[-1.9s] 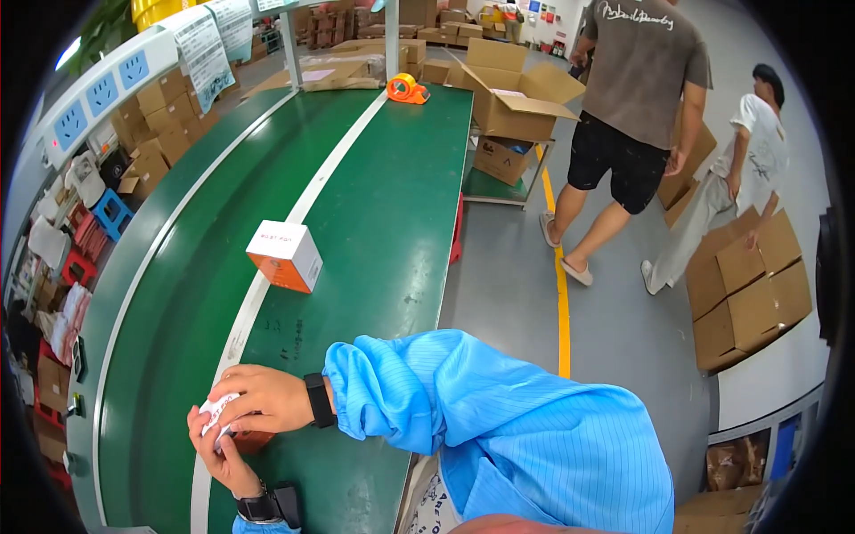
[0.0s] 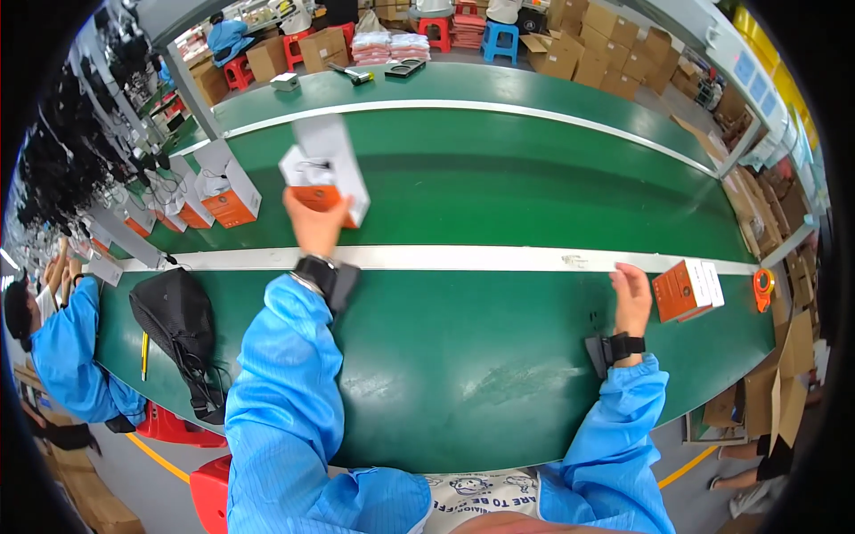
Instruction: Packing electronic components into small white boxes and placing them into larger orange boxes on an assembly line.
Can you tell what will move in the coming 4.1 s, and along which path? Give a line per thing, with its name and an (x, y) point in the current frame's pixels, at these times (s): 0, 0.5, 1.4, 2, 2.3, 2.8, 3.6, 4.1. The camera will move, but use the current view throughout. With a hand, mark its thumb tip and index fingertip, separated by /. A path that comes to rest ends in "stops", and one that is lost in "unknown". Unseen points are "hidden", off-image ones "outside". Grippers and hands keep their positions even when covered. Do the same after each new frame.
orange and white fan box: (325, 184) (547, 302) (522, 334) (510, 336) (529, 301) (626, 280) (642, 275) (642, 275)
orange and white fan box: (228, 194) (228, 194) (228, 194) (228, 194) (228, 194) (242, 189) (520, 298) (527, 306)
left hand: (348, 198)/(291, 185) (518, 321)/(514, 272) (522, 337)/(520, 309) (514, 350)/(522, 339) (419, 256)/(363, 217) (276, 195)/(228, 211) (503, 320)/(475, 264) (507, 311)/(505, 271)
right hand: (616, 274)/(619, 265) (541, 316)/(570, 282) (538, 336)/(541, 296) (539, 346)/(536, 327) (560, 314)/(559, 297) (644, 273)/(656, 263) (528, 315)/(556, 279) (528, 323)/(543, 283)

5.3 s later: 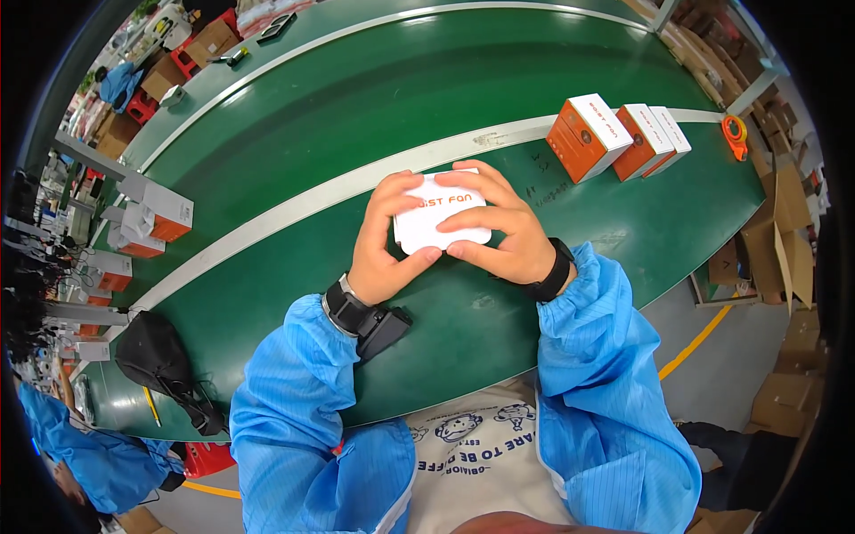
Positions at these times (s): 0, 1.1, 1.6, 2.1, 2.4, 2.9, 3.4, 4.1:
orange and white fan box: (588, 138) (588, 138) (588, 138) (610, 130) stops
orange and white fan box: (442, 218) (537, 151) (532, 142) (561, 132) (543, 150) stops
orange and white fan box: (163, 214) (163, 214) (169, 215) (254, 204) (335, 242) (309, 238) (295, 244) (276, 256)
left hand: (445, 250)/(434, 210) (200, 202)/(168, 221) (179, 209)/(150, 219) (262, 233)/(238, 209) (316, 282)/(269, 231) (298, 239)/(255, 204) (285, 245)/(275, 219) (290, 273)/(274, 257)
right hand: (457, 248)/(446, 226) (546, 161)/(544, 131) (462, 208)/(453, 173) (504, 134)/(533, 119) (433, 160)/(447, 140) (313, 280)/(328, 225) (317, 258)/(307, 238) (307, 276)/(287, 247)

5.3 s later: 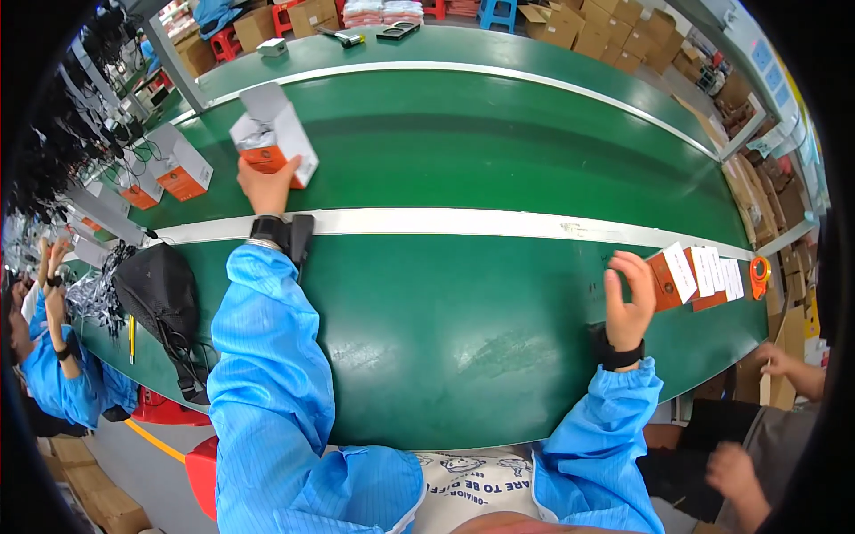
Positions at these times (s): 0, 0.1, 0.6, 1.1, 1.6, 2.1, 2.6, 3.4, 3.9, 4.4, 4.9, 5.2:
orange and white fan box: (274, 146) (319, 150) (548, 298) (551, 293) (556, 292) (551, 290) (572, 287) (577, 284) (587, 273) (584, 252) (631, 248) (631, 248)
orange and white fan box: (180, 168) (180, 168) (180, 168) (180, 168) (180, 168) (180, 168) (180, 168) (180, 168) (180, 168) (180, 168) (240, 152) (292, 142)
left hand: (296, 157)/(243, 154) (342, 169)/(282, 149) (504, 318)/(496, 255) (520, 302)/(534, 284) (526, 303)/(504, 250) (521, 307)/(523, 279) (531, 299)/(515, 253) (542, 297)/(547, 262) (544, 297)/(555, 279) (478, 202)/(448, 166) (257, 157)/(204, 173) (284, 151)/(257, 152)
right hand: (613, 273)/(619, 261) (587, 279)/(592, 266) (536, 333)/(568, 282) (537, 323)/(578, 274) (542, 325)/(581, 268) (544, 328)/(573, 275) (548, 319)/(588, 267) (558, 317)/(564, 290) (563, 304)/(568, 280) (586, 276)/(595, 261) (639, 264)/(649, 258) (580, 265)/(583, 257)

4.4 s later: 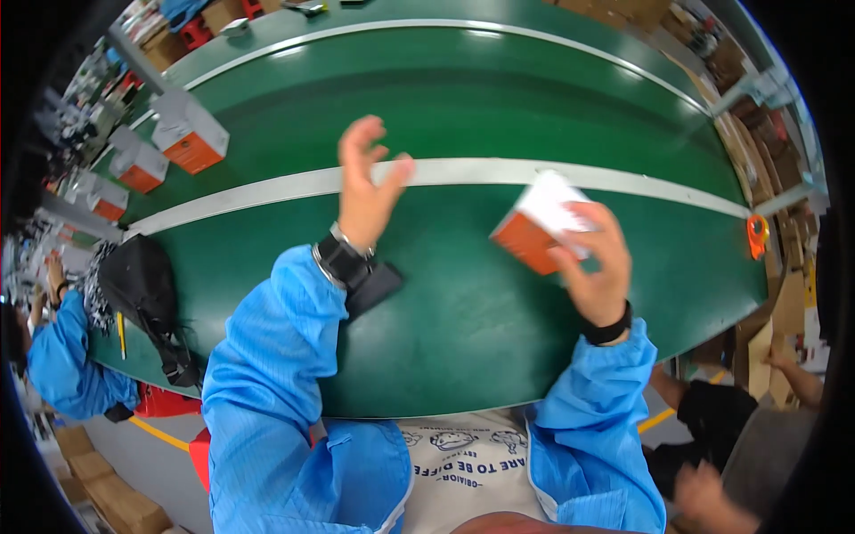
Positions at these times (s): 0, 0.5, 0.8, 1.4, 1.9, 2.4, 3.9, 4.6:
orange and white fan box: (544, 224) (613, 224) stops
orange and white fan box: (192, 138) (189, 141) (226, 124) (456, 253) (470, 270) (456, 273) (585, 220) (629, 226)
orange and white fan box: (139, 164) (139, 164) (139, 164) (139, 164) (139, 164) (139, 164) (139, 164) (160, 152)
left hand: (410, 161)/(377, 122) (213, 137)/(170, 162) (231, 129)/(212, 133) (444, 254)/(422, 197) (436, 266)/(438, 219) (445, 273)/(445, 243) (326, 145)/(291, 128) (193, 144)/(156, 171)
right hand: (558, 251)/(568, 233) (635, 239)/(648, 233) (551, 236)/(553, 226) (504, 266)/(510, 253) (482, 284)/(501, 268) (480, 288)/(501, 266) (577, 219)/(595, 193) (599, 204)/(596, 199)

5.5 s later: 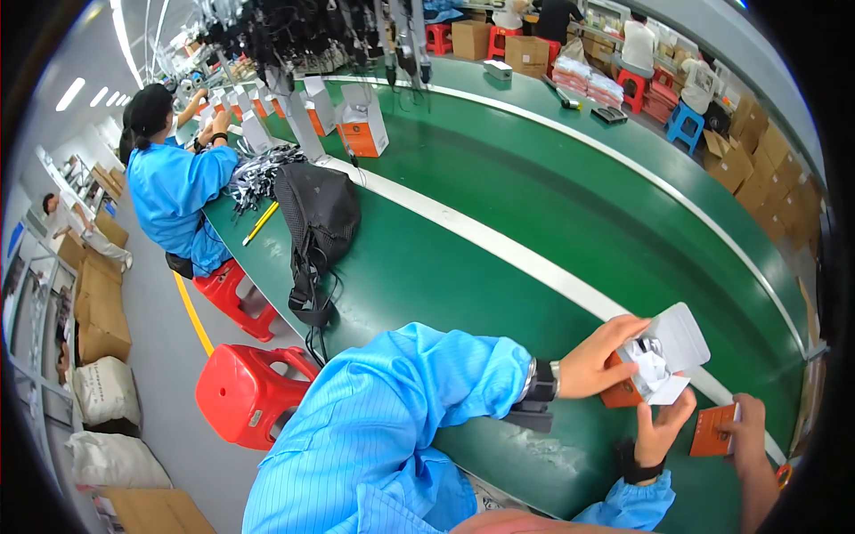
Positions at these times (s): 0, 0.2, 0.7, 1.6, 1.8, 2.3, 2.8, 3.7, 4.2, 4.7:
orange and white fan box: (647, 367) (654, 365) (658, 377) (646, 382) (639, 376) (708, 398) (739, 418) hidden hidden hidden
orange and white fan box: (362, 128) (362, 128) (362, 128) (362, 128) (362, 128) (362, 128) (378, 135) (630, 355) (652, 371) (656, 381)
left hand: (628, 382)/(638, 326) (620, 391)/(636, 337) (612, 383)/(633, 352) (606, 392)/(617, 385) (605, 380)/(620, 363) (449, 166)/(407, 157) (400, 147)/(351, 147) (580, 379)/(599, 320) (612, 372)/(633, 337) (609, 373)/(623, 348)
right hand: (638, 406)/(677, 376) (633, 397)/(666, 361) (622, 399)/(641, 369) (615, 414)/(628, 396) (618, 408)/(630, 394) (721, 414)/(732, 411) (682, 387)/(686, 381) (609, 396)/(656, 363) (608, 395)/(635, 361) (624, 393)/(640, 370)

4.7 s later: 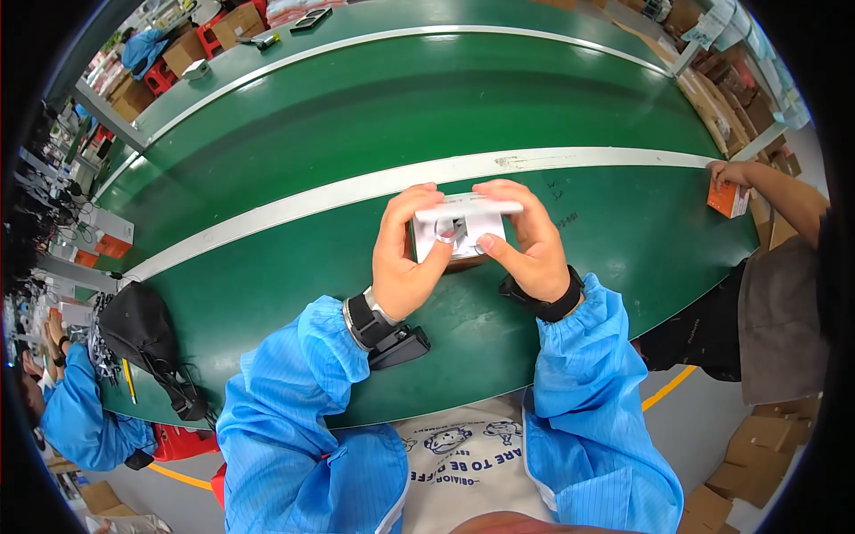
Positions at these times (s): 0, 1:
orange and white fan box: (461, 232) (482, 225)
left hand: (449, 236)/(439, 204) (423, 222)/(416, 193)
right hand: (481, 242)/(478, 209) (516, 232)/(510, 209)

